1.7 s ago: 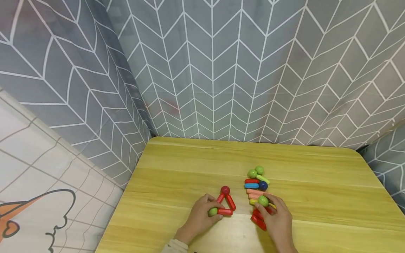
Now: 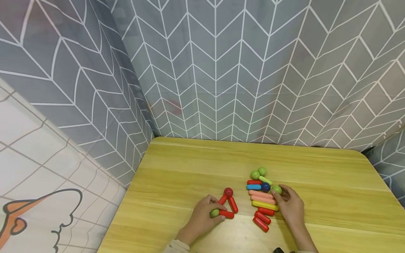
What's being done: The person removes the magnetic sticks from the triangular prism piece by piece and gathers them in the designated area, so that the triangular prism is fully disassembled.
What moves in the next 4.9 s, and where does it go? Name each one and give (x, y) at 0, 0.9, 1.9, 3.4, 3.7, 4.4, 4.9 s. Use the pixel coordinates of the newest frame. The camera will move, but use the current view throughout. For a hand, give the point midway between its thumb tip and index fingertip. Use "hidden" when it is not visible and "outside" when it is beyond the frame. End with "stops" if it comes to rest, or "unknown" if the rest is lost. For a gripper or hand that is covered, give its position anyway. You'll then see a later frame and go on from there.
left hand: (225, 216) (224, 210) (222, 203) stops
right hand: (275, 189) (276, 184) (229, 203) (232, 200) stops

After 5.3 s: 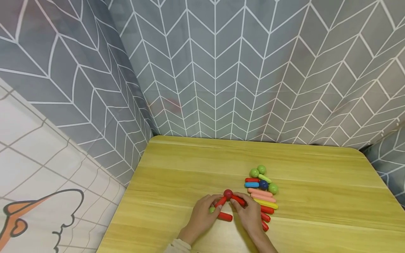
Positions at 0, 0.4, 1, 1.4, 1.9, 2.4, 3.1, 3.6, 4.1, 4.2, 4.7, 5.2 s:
short red magnetic stick: (239, 200) (239, 199) (240, 200) (240, 200) (241, 200) (242, 199) (243, 200) (245, 201) (244, 205) (243, 206) (252, 220) (256, 225)
left hand: (221, 203) (221, 203) (222, 203) (222, 203) (223, 204) (223, 204) (223, 205) (224, 205) (224, 205) (224, 205) (222, 201) (223, 215)
right hand: (230, 198) (230, 198) (231, 198) (231, 199) (233, 199) (233, 199) (235, 199) (236, 199) (235, 203) (235, 204) (247, 219) (251, 225)

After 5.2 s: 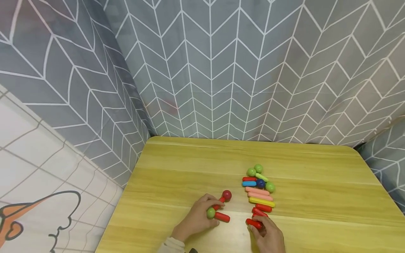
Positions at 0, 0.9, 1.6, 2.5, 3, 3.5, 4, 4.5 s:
green magnetic ball: (211, 213) (213, 218) (215, 220) stops
short red magnetic stick: (254, 224) (259, 227) stops
short red magnetic stick: (222, 217) (226, 218) (228, 218) (228, 220) (229, 223) (229, 226) stops
left hand: (221, 215) (218, 221) (220, 222) stops
right hand: (249, 224) (255, 228) (252, 226) (222, 222) (221, 226) (217, 226) stops

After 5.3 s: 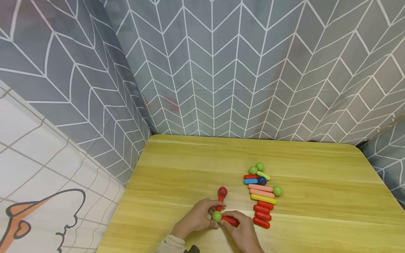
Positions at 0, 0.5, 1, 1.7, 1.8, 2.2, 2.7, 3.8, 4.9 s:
green magnetic ball: (216, 216) (218, 217) (213, 207) (213, 204) (213, 204) (211, 206) (210, 206) (213, 209) (214, 213)
dark red magnetic ball: (222, 192) (221, 191) (223, 185) (228, 191) (231, 195) (233, 203) (232, 205) (236, 211) (247, 209)
short red magnetic stick: (230, 221) (243, 223) (257, 228) (261, 229) (260, 228) (259, 227) (259, 226) (263, 228) (263, 228)
short red magnetic stick: (220, 202) (220, 202) (219, 195) (220, 198) (221, 200) (221, 205) (220, 206) (224, 210) (225, 213)
left hand: (221, 219) (223, 219) (221, 211) (220, 201) (220, 202) (219, 208) (217, 209) (222, 212) (222, 215)
right hand: (218, 219) (232, 220) (253, 225) (259, 231) (259, 231) (258, 229) (257, 227) (229, 211) (242, 207)

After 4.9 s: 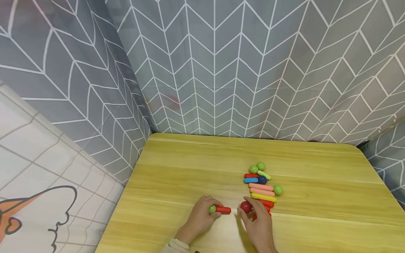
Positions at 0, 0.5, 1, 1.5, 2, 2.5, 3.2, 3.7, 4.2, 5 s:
dark red magnetic ball: (246, 207) (283, 200) (286, 200) (283, 199) stops
short red magnetic stick: (223, 210) (224, 211) (225, 210) (222, 211) (223, 211) (225, 213) (227, 216) stops
right hand: (240, 205) (281, 198) (284, 198) (282, 198) (280, 199) (264, 201) (223, 218) (221, 218) (220, 216) (217, 216)

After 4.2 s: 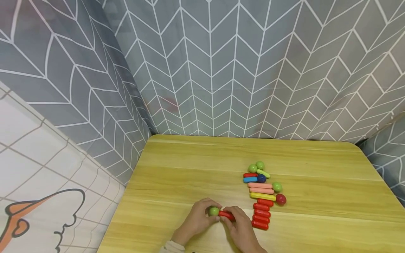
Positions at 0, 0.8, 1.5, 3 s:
green magnetic ball: (214, 212) (214, 212) (218, 215) (241, 218)
short red magnetic stick: (227, 216) (227, 217) (235, 216) (283, 211)
left hand: (220, 215) (220, 216) (224, 219) (247, 222)
right hand: (219, 215) (217, 215) (227, 215) (283, 210)

